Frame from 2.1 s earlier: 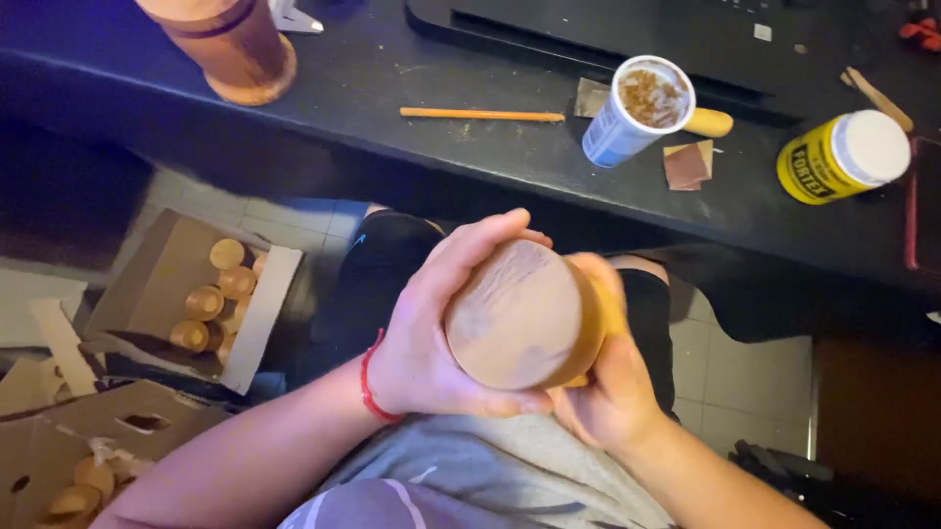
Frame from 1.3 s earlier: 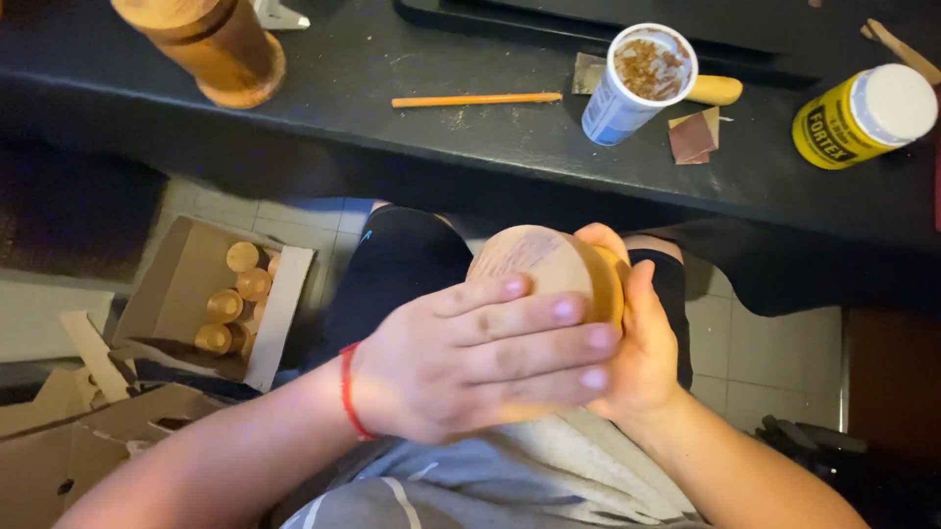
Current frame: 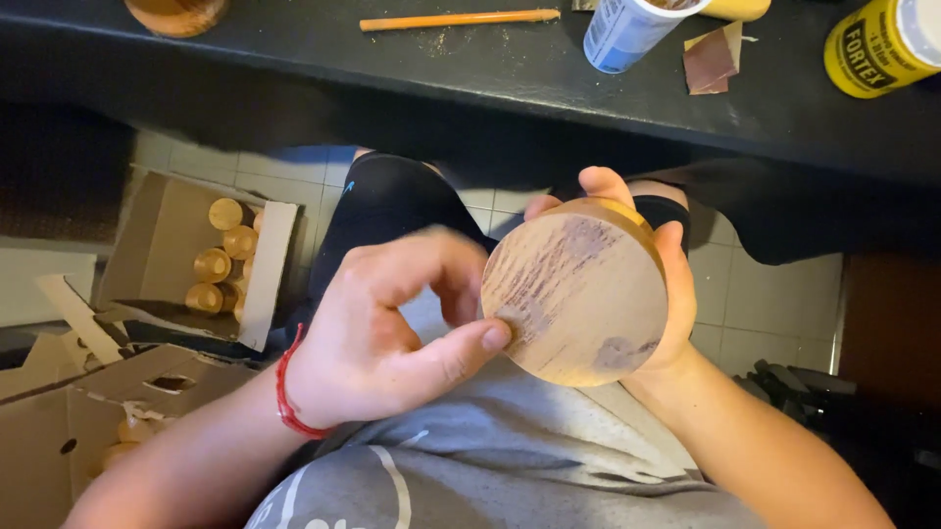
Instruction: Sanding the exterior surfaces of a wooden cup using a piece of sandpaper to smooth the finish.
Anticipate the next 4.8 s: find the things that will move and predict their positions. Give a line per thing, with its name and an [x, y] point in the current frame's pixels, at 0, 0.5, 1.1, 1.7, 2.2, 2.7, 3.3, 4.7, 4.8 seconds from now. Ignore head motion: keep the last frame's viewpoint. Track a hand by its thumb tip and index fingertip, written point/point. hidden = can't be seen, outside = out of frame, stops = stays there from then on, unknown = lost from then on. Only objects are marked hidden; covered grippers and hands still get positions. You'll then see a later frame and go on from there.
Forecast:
wooden cup with dark-grained end: [579, 291] [531, 300] [517, 313] [521, 305] [524, 306] [522, 318] [518, 318] [547, 315] [547, 315]
left hand: [504, 328]/[472, 308] [496, 371]/[513, 224] [487, 380]/[494, 251] [497, 379]/[512, 228] [459, 313]/[505, 233] [468, 306]/[515, 259] [466, 311]/[508, 263] [473, 369]/[525, 235] [479, 366]/[526, 233]
right hand: [676, 225]/[592, 187] [619, 252]/[562, 201] [582, 264]/[538, 230] [594, 235]/[529, 221] [596, 237]/[528, 221] [592, 245]/[523, 227] [574, 253]/[520, 234] [607, 230]/[530, 221] [606, 230]/[531, 220]

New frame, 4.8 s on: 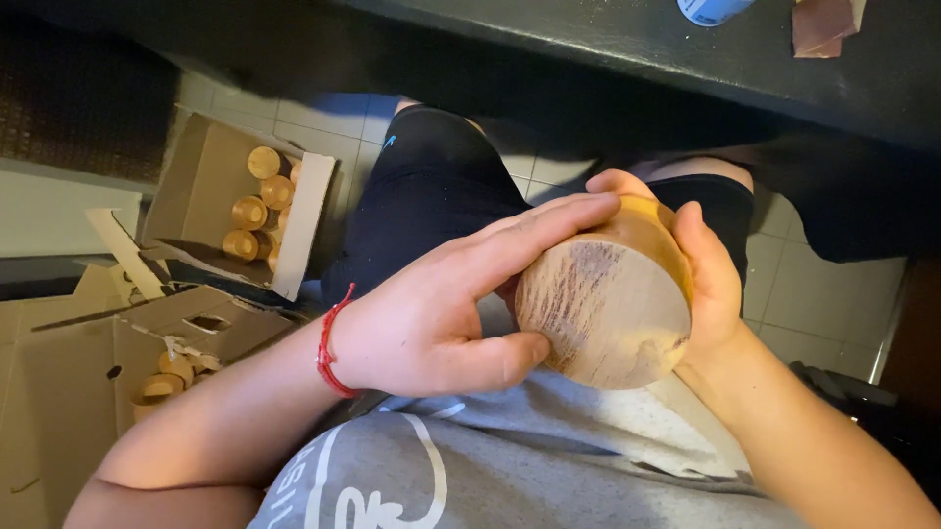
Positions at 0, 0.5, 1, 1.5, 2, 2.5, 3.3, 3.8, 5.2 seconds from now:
wooden cup with dark-grained end: [610, 297] [605, 297] [600, 293] [610, 289] [605, 293] [593, 304] [623, 289] [616, 278] [602, 299]
left hand: [532, 344]/[602, 203] [531, 341]/[607, 218] [536, 336]/[599, 217] [531, 328]/[610, 200] [543, 334]/[613, 223] [540, 356]/[592, 262] [552, 332]/[601, 210] [557, 299]/[605, 194] [555, 363]/[611, 247]
right hand: [689, 207]/[598, 190] [688, 213]/[604, 191] [678, 201]/[593, 197] [685, 201]/[605, 227] [687, 211]/[609, 196] [676, 228]/[600, 213] [685, 199]/[603, 195] [701, 202]/[622, 186] [679, 224]/[596, 211]

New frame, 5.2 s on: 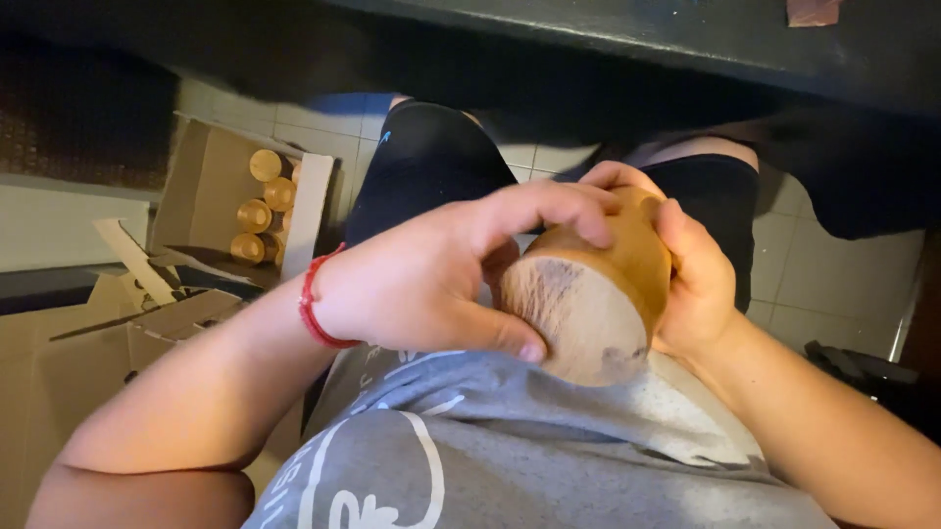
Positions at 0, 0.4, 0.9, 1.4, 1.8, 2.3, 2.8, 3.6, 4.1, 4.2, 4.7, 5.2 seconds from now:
wooden cup with dark-grained end: [591, 289] [592, 280] [598, 267] [576, 283] [588, 239] [494, 264] [354, 204] [327, 228] [340, 234] [338, 233] [329, 238] [322, 228]
left hand: [544, 356]/[597, 236] [574, 372]/[620, 217] [525, 299]/[601, 181] [540, 343]/[592, 223] [514, 183]/[586, 120] [386, 267]/[438, 137] [332, 200]/[336, 140] [294, 229]/[302, 185] [314, 191]/[326, 201] [314, 195]/[323, 202] [294, 233]/[300, 196] [290, 260]/[298, 218]
right hand: [666, 210]/[586, 200] [667, 203]/[594, 203] [671, 185]/[600, 191] [658, 202]/[606, 211] [713, 200]/[636, 187] [555, 138]/[500, 137] [350, 268]/[341, 147] [348, 279]/[314, 185] [352, 285]/[324, 189] [352, 287]/[321, 191] [347, 287]/[308, 196] [321, 278]/[299, 192]

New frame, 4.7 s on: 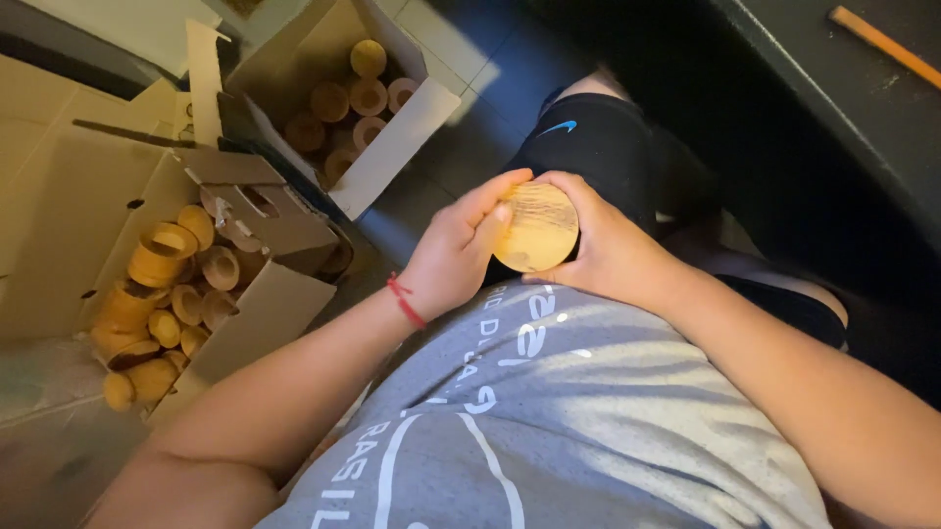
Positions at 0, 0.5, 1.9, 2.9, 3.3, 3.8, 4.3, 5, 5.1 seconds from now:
wooden cup with dark-grained end: [534, 226] [529, 212] [529, 203] [556, 216] [510, 209] [562, 213] [652, 331] [650, 359] [692, 385]
left hand: [504, 203]/[526, 168] [495, 232]/[495, 181] [468, 228]/[465, 161] [606, 244]/[629, 168] [487, 140]/[525, 158] [504, 211]/[562, 177] [692, 431]/[714, 226] outside/[720, 270] outside/[731, 304]
right hand: [523, 283]/[533, 172] [506, 262]/[522, 161] [511, 249]/[535, 158] [539, 250]/[532, 204] [528, 278]/[532, 179] [586, 204]/[539, 232] [636, 398]/[578, 258] [629, 413]/[578, 246] [672, 445]/[585, 279]

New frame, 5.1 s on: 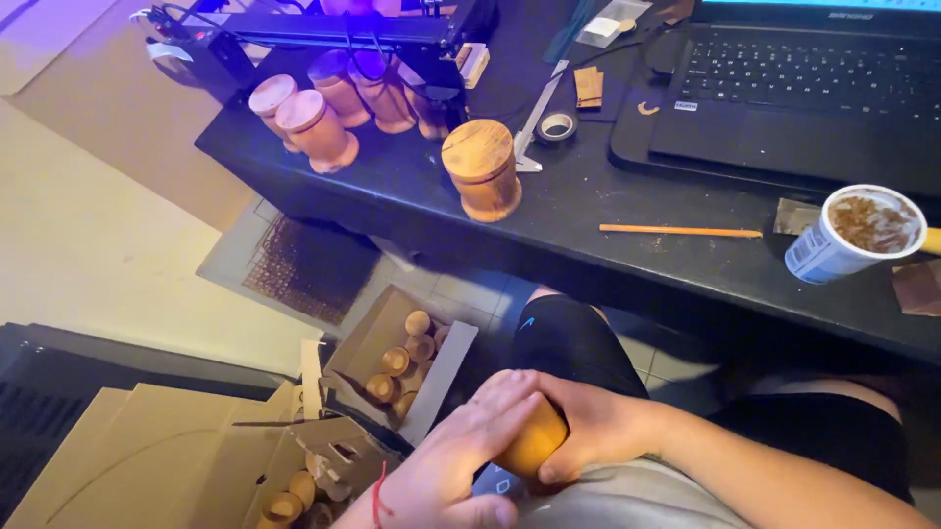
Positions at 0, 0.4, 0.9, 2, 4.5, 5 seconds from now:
wooden cup with dark-grained end: [532, 436] [520, 400] [540, 413] [492, 404] [649, 465] [649, 483]
putty knife with yellow handle: [798, 217] [798, 217] [798, 217] [798, 217] [838, 479] [747, 491]
left hand: [507, 514]/[531, 383] [474, 449]/[459, 399] [508, 460]/[495, 365] [475, 425]/[471, 379] [650, 519]/[662, 412] outside/[677, 437]
right hand: [539, 481]/[492, 404] [532, 469]/[506, 356] [541, 448]/[540, 358] [535, 433]/[519, 454] outside/[863, 514] outside/[735, 507]

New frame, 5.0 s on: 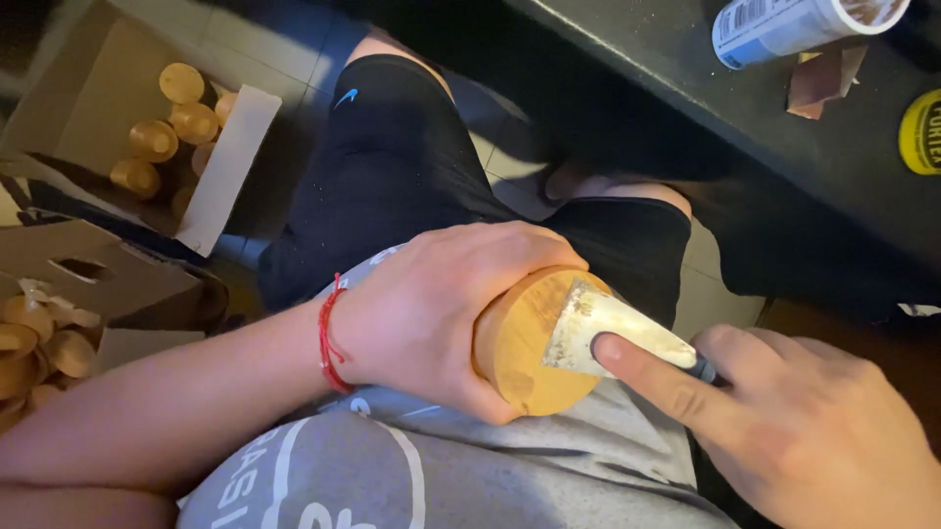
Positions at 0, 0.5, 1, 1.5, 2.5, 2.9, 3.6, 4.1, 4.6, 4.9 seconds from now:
wooden cup with dark-grained end: [535, 341] [540, 357] [546, 341] [550, 345] [547, 346] [549, 342] [562, 363] [555, 360] [550, 321] [538, 313]
putty knife with yellow handle: [647, 341] [641, 340] [642, 334] [639, 332] [642, 345] [627, 323] [616, 213] [687, 157] [638, 230] [605, 265]
left hand: [538, 400]/[583, 283] [558, 417]/[579, 283] [543, 396]/[584, 273] [550, 400]/[584, 277] [553, 408]/[577, 274] [554, 399]/[570, 265] [560, 418]/[601, 301] [542, 416]/[588, 284] [550, 435]/[574, 247] [553, 427]/[570, 214]
right hand: [721, 397]/[610, 343] [673, 419]/[610, 346] [673, 420]/[621, 343] [662, 412]/[619, 339] [673, 423]/[626, 354] [646, 414]/[598, 328] [547, 348]/[670, 165] [630, 216]/[755, 98] [651, 299]/[567, 205] [581, 348]/[546, 257]

